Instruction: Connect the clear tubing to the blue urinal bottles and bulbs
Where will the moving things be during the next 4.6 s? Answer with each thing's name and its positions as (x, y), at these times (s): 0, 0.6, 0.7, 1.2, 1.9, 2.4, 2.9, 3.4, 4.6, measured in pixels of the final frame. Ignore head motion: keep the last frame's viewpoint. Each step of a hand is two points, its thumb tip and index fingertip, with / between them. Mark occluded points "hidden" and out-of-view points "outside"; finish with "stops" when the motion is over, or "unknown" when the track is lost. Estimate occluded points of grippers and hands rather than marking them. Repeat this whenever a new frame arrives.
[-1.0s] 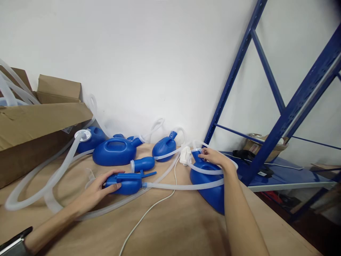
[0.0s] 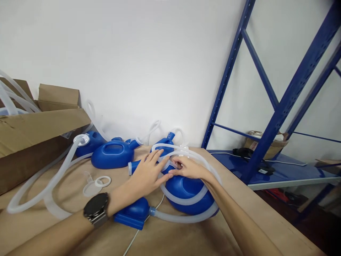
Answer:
blue bulb with handle: (133, 212) (133, 212) (133, 212) (133, 212) (133, 212) (133, 212) (133, 212) (111, 230) (120, 139)
blue urinal bottle: (189, 192) (188, 195) (189, 194) (184, 196) (178, 199) (178, 197) (177, 199) (176, 198) (178, 194)
clear corrugated tubing: (209, 212) (209, 216) (209, 215) (199, 204) (195, 210) (195, 210) (195, 210) (195, 210) (176, 196)
white plastic ring: (168, 163) (164, 166) (164, 166) (160, 169) (156, 173) (156, 171) (117, 181) (81, 190) (81, 190)
left hand: (168, 174)/(168, 156) (162, 153)/(159, 158) (155, 150)/(154, 156) (112, 163)/(112, 160) (159, 180)/(147, 183) (160, 173)/(142, 181) (112, 173)/(94, 184) (129, 209)/(127, 206) (114, 152)/(125, 158)
right hand: (168, 172)/(180, 168) (167, 180)/(168, 170) (167, 181)/(167, 173) (163, 187)/(160, 169) (156, 197)/(151, 176) (156, 201)/(149, 179) (155, 200)/(151, 182) (155, 199)/(150, 181) (137, 166)/(152, 173)

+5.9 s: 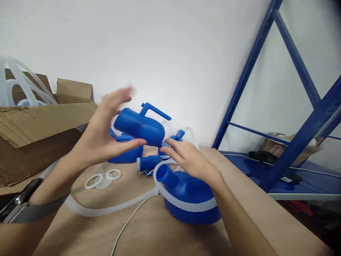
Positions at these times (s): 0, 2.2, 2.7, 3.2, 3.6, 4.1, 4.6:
blue bulb with handle: (141, 127) (110, 115) (123, 154) (126, 157) (158, 151) (174, 140) (174, 141)
clear corrugated tubing: (198, 207) (205, 228) (202, 240) outside stops
left hand: (145, 145)/(135, 90) (118, 129)/(111, 101) (115, 164)/(124, 148) (132, 158)/(133, 140) (139, 156)/(142, 143) unknown
right hand: (160, 146)/(165, 151) (205, 156)/(210, 159) (220, 173)/(194, 151) (205, 186)/(179, 151) (151, 168)/(156, 137) (170, 149)/(177, 131) (171, 153)/(175, 135)

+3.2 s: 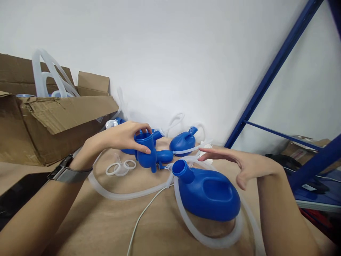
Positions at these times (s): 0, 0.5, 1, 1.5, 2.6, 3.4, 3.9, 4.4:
blue bulb with handle: (146, 150) (179, 147) (194, 137) (194, 138) (186, 146) (175, 157) (180, 157) (194, 148)
white plastic ring: (113, 169) (113, 169) hidden hidden (160, 139) (173, 144) (175, 142) (174, 141)
left hand: (154, 152)/(151, 134) (164, 151)/(161, 138) unknown
right hand: (229, 185)/(198, 148) (172, 163)/(176, 133) (190, 146)/(196, 128) (190, 150)/(193, 132) (184, 157)/(183, 137) (178, 167)/(170, 140) (179, 165)/(170, 139) (192, 161)/(190, 135)

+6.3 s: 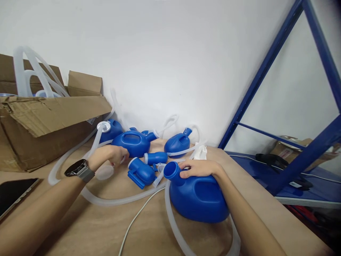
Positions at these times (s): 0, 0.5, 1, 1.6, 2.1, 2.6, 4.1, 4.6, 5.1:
blue bulb with handle: (142, 172) (142, 172) (142, 172) (142, 172) (142, 172) (142, 172) (142, 172) (135, 164) (138, 165)
blue urinal bottle: (198, 196) (198, 196) (198, 195) (199, 196) (198, 195) (199, 200) (219, 197) (216, 191) (216, 191)
white plastic ring: (132, 163) (132, 163) (132, 163) (132, 163) (132, 163) (132, 163) (132, 163) (126, 157) (126, 162)
white plastic ring: (137, 162) (153, 156) (161, 162) (170, 168) (171, 169) hidden (189, 159) stops
translucent cap with strap: (104, 173) (104, 173) (104, 173) (104, 173) (104, 173) (104, 173) (114, 158) (112, 153) (115, 153)
right hand: (177, 176)/(176, 177) (177, 176)/(176, 177) (177, 176)/(175, 177) (177, 177)/(172, 176) (176, 177)/(180, 178) (176, 182)/(187, 180) (198, 167)/(191, 155) (137, 178)/(139, 158) (142, 170)/(141, 156)

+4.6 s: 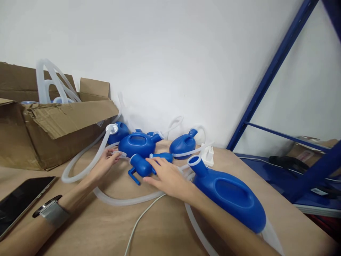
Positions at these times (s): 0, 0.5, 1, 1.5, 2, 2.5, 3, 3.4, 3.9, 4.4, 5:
blue bulb with handle: (142, 166) (143, 166) (150, 161) (149, 164) (149, 180) (146, 186) (146, 179) (149, 186) (150, 189) (147, 196) (145, 182)
white plastic ring: (133, 159) (133, 163) (134, 159) (132, 161) (130, 184) (126, 185) (129, 179) (137, 191) (138, 194) (133, 205) (130, 185)
translucent cap with strap: (120, 154) (125, 155) (128, 157) (127, 162) (126, 183) (125, 184) (126, 179) (132, 191) (134, 195) (129, 205) (127, 185)
left hand: (123, 150)/(118, 152) (128, 153)/(123, 160) (130, 159)/(130, 149) (135, 172)/(131, 148) (143, 192)/(137, 171) (142, 191)/(137, 165) (143, 182)/(142, 158) (147, 196)/(147, 170) (149, 200)/(146, 179) (145, 203)/(145, 182) (141, 184)/(140, 171)
right hand: (144, 179)/(146, 159) (149, 172)/(148, 157) (164, 156)/(157, 156) (165, 152)/(150, 164) (151, 180)/(148, 166) (146, 178)/(146, 174) (151, 170)/(155, 157) (157, 162)/(151, 168) (152, 172)/(150, 177) (149, 178)/(147, 183) (155, 166)/(151, 160)

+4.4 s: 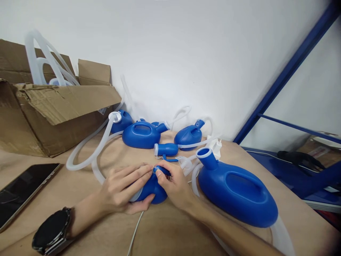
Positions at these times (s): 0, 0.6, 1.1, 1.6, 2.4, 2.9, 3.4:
blue bulb with handle: (153, 188) (151, 173) (139, 155) (142, 156) (141, 160) (141, 154) (140, 153)
clear corrugated tubing: (223, 244) (223, 244) (223, 244) (223, 244) (223, 244) (230, 240) (238, 237)
white plastic ring: (138, 195) (135, 174) hidden hidden hidden (125, 160) (119, 161)
translucent cap with strap: (134, 196) (132, 175) (121, 150) (122, 153) (125, 153) (123, 160) (117, 162)
left hand: (151, 193)/(151, 173) (146, 175)/(145, 162) (134, 144)/(130, 145) (135, 147)/(131, 150) (137, 150)/(130, 148) (130, 146)/(130, 144) (129, 145)/(133, 140)
right hand: (155, 169)/(153, 174) (161, 157)/(156, 150) (180, 167)/(174, 156) (175, 151)/(176, 159) (218, 185)/(202, 168) unknown

